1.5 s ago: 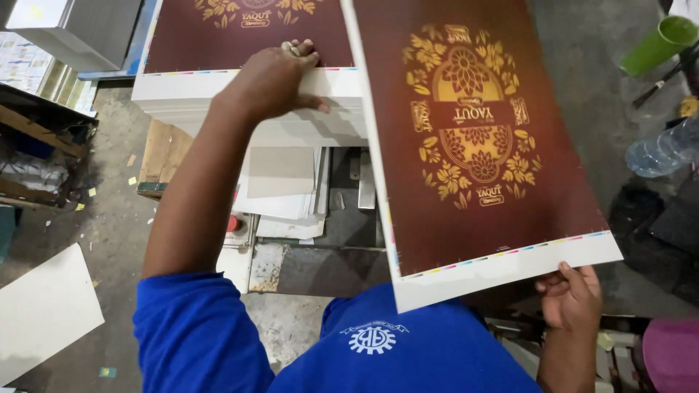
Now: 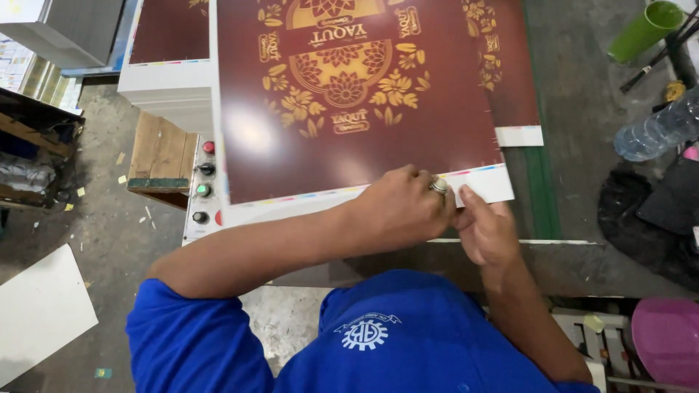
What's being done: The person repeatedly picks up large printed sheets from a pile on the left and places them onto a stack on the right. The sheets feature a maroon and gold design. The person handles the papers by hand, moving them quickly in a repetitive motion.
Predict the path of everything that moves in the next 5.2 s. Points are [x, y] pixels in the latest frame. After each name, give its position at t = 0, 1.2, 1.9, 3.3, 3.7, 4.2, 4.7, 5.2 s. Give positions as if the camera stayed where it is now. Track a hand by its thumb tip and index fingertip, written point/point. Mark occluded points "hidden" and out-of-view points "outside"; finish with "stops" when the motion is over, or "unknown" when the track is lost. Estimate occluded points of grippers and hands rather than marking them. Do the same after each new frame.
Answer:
maroon and gold printed sheet: [341, 44] [460, 131] [502, 75] [502, 75] hidden hidden hidden hidden
maroon and gold printed sheet: [173, 31] [152, 28] [330, 48] [464, 132] [459, 92] [505, 58] stops
maroon and gold printed sheet: hidden hidden [165, 40] [156, 27] [279, 34] [339, 52] [471, 83] [480, 123]
left hand: [433, 208]/[427, 193] [278, 11]/[269, 20] [443, 187]/[433, 169] [280, 11]/[277, 18] [364, 92]/[357, 92] [471, 217]/[464, 191] [335, 100]/[319, 67] [336, 84]/[300, 37]
right hand: [474, 195]/[456, 193] [544, 239]/[546, 234] [476, 196]/[459, 178] [549, 245]/[552, 236] [537, 203]/[540, 195] [484, 192]/[463, 182] [559, 238]/[560, 228] [568, 248]/[573, 238]

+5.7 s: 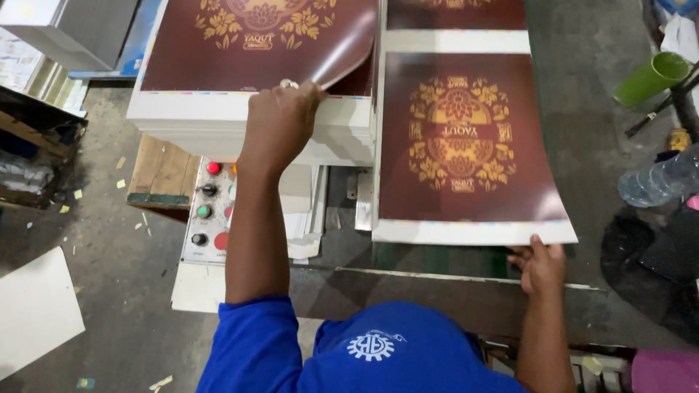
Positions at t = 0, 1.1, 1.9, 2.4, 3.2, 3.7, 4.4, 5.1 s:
maroon and gold printed sheet: [461, 131] hidden [462, 50] [462, 50] hidden hidden hidden hidden
maroon and gold printed sheet: [262, 16] [385, 134] [467, 175] [460, 58] [460, 58] [460, 58] [460, 58] hidden
maroon and gold printed sheet: hidden [215, 47] [268, 45] [284, 75] [479, 164] [472, 183] [415, 10] [415, 10]
maroon and gold printed sheet: hidden hidden hidden [246, 36] [246, 36] [246, 36] [247, 63] [302, 149]
left hand: [326, 98]/[318, 99] [421, 259]/[411, 217] [312, 135]/[308, 132] [381, 196]/[375, 186] [336, 149]/[300, 98] [320, 139]/[301, 101] [298, 115]/[293, 112] [374, 277]/[366, 245]
right hand: [536, 240]/[539, 233] [508, 253]/[507, 231] [542, 281]/[548, 271] [506, 254]/[504, 240] [547, 298]/[552, 290] [547, 301]/[553, 292] [520, 258]/[514, 252] [459, 242]/[460, 226]

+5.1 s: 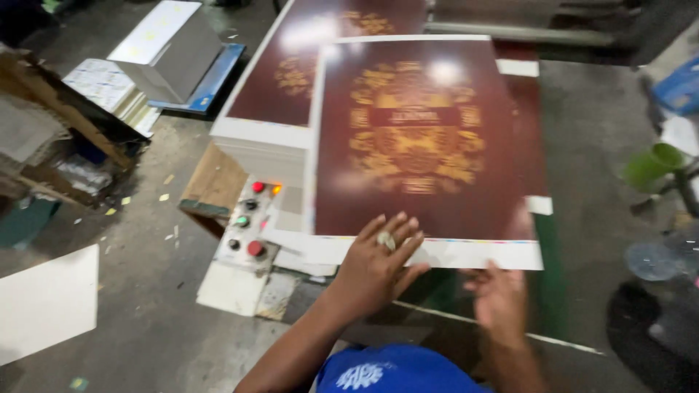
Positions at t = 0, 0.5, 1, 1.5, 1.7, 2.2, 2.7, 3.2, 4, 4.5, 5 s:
maroon and gold printed sheet: [415, 122] [491, 178] [478, 186] [480, 148] [480, 148] [480, 148] [480, 148] [480, 148] hidden hidden hidden
maroon and gold printed sheet: [289, 60] [289, 60] [332, 49] [345, 35] [336, 43] [408, 136] [509, 190] [493, 191] [500, 80] stops
maroon and gold printed sheet: hidden hidden hidden hidden [369, 98] [369, 98] [369, 98] [351, 56] [446, 120] [497, 197] [488, 215]
maroon and gold printed sheet: hidden hidden hidden hidden hidden hidden hidden hidden [302, 58] [302, 58] [337, 65]
left hand: [422, 265]/[419, 235] [382, 168]/[367, 125] [362, 123]/[357, 115] [362, 130]/[347, 130] [344, 92]/[343, 96] [456, 283]/[459, 250] [377, 169]/[354, 129] [357, 147]/[352, 145] [475, 282]/[483, 254] [366, 174]/[347, 129] [359, 141]/[346, 137]
right hand: [490, 261]/[491, 249] [564, 337]/[567, 333] [547, 316]/[553, 309] [533, 284]/[536, 276] [516, 296]/[514, 285] [484, 259]/[476, 247] [564, 342]/[569, 334] [545, 303]/[549, 298] [500, 276]/[485, 274] [561, 338]/[568, 330] [550, 335]/[556, 330]

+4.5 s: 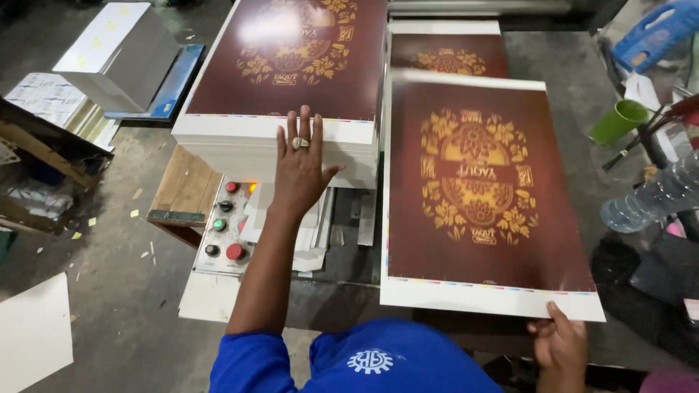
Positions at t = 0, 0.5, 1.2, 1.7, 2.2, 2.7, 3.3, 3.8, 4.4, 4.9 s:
maroon and gold printed sheet: [476, 172] [469, 192] [463, 61] [463, 61] [463, 61] [463, 61] [463, 61] hidden hidden hidden
maroon and gold printed sheet: [297, 35] [298, 51] [337, 70] [442, 122] [476, 199] [469, 185] [466, 76] stops
maroon and gold printed sheet: hidden hidden [291, 28] [291, 28] [291, 28] [313, 60] [345, 96] [440, 127] [478, 192] [470, 173]
maroon and gold printed sheet: hidden hidden hidden hidden hidden [218, 76] [218, 76] [218, 76] [218, 76] [298, 61]
left hand: [344, 163]/[318, 117] [333, 129]/[320, 126] [398, 183]/[394, 169] [396, 202]/[388, 175] [344, 139]/[319, 103] [338, 128]/[331, 129] [411, 231]/[405, 213] [394, 203]/[388, 172] [342, 128]/[327, 102] [344, 88]/[335, 96]
right hand: [551, 303]/[557, 293] [541, 301]/[546, 294] [493, 259]/[487, 247] [527, 262]/[531, 254] [556, 309]/[561, 302] [534, 290]/[539, 283] [487, 267]/[487, 254] [525, 272]/[529, 261] [553, 314]/[561, 304] [531, 276]/[537, 268]

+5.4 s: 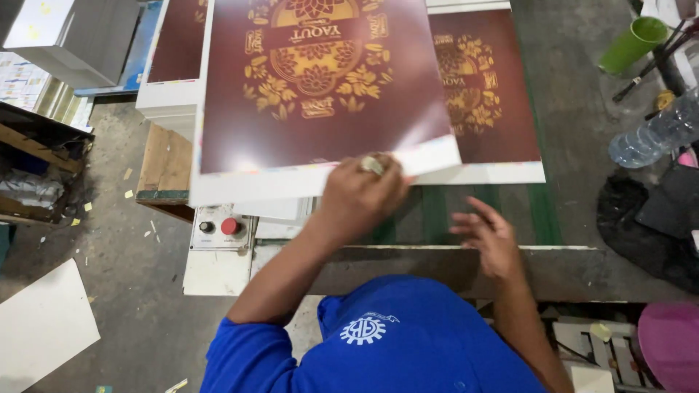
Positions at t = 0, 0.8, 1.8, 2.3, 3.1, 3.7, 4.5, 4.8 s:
maroon and gold printed sheet: [317, 38] [441, 95] [450, 106] [441, 15] [441, 15] [441, 15] hidden hidden
maroon and gold printed sheet: [177, 42] [177, 42] [272, 37] [339, 62] [460, 139] [449, 127] outside outside
maroon and gold printed sheet: hidden hidden [169, 54] [169, 54] [169, 54] [267, 21] [345, 74] [445, 100]
left hand: [408, 177]/[392, 163] [314, 102]/[291, 54] [334, 100]/[325, 105] [432, 218]/[430, 200] [307, 99]/[290, 62] [315, 85]/[313, 92] [417, 224]/[404, 199] [323, 94]/[314, 67]
right hand: [476, 216]/[473, 199] [533, 240]/[533, 228] [524, 202]/[523, 195] [458, 216]/[443, 200] [545, 258]/[547, 249] [518, 228]/[521, 220] [489, 213]/[484, 201] [543, 243]/[552, 228]

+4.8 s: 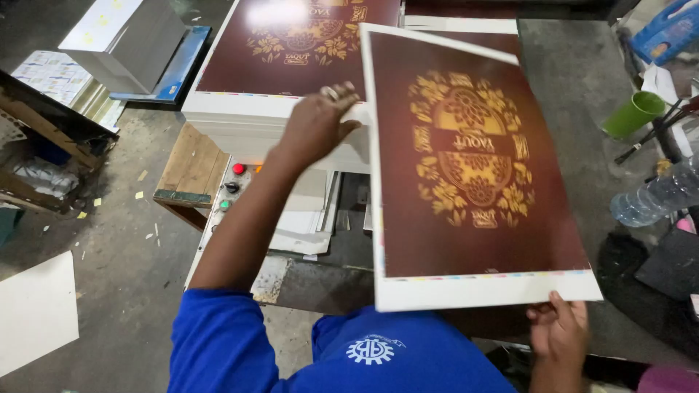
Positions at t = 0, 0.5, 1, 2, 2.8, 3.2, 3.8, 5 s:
maroon and gold printed sheet: [472, 144] [477, 192] [476, 161] [482, 75] [482, 75] [482, 75] hidden hidden
maroon and gold printed sheet: [300, 24] [310, 41] [338, 56] [490, 150] [477, 193] [472, 163] hidden [480, 56]
maroon and gold printed sheet: hidden [366, 79] [366, 79] [366, 79] [331, 65] [326, 71] [440, 95] [482, 175]
maroon and gold printed sheet: hidden hidden hidden hidden [225, 71] [225, 71] [225, 71] [329, 52]
left hand: [358, 125]/[353, 100] [331, 78]/[328, 77] [377, 150]/[371, 144] [355, 125]/[350, 89] [344, 138]/[341, 135] [349, 174]/[350, 160] [447, 263]/[447, 221] [342, 135]/[343, 130]
right hand: [553, 294]/[562, 279] [553, 314]/[559, 303] [544, 275]/[548, 265] [561, 299]/[571, 284] [545, 309]/[549, 303] [548, 268]/[544, 266] [506, 253]/[501, 242] [541, 297]/[544, 287]

